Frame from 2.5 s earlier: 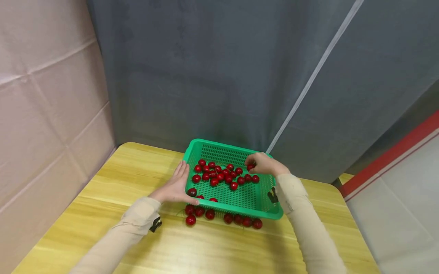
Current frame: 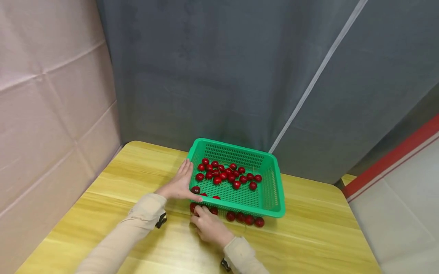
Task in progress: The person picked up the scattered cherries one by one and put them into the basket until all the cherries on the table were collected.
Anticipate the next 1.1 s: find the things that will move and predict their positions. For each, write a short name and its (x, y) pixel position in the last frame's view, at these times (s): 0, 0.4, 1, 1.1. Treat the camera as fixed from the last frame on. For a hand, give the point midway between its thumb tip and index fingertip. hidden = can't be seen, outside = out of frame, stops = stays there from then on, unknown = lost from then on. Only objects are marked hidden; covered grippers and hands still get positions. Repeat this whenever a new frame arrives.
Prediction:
red cherry: (195, 219) (203, 228) (249, 161) (252, 157)
right hand: (192, 227) (201, 232) (249, 166) (252, 160)

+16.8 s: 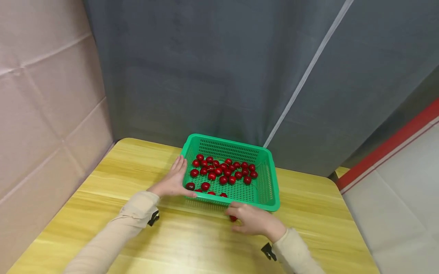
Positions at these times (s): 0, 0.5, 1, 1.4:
red cherry: (233, 218) (231, 223) (231, 215) (232, 166)
right hand: (228, 224) (232, 230) (230, 218) (234, 170)

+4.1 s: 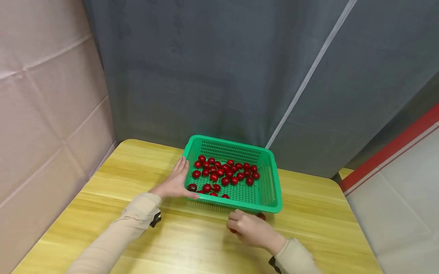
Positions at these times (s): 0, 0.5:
red cherry: (233, 229) (245, 169)
right hand: (234, 230) (242, 175)

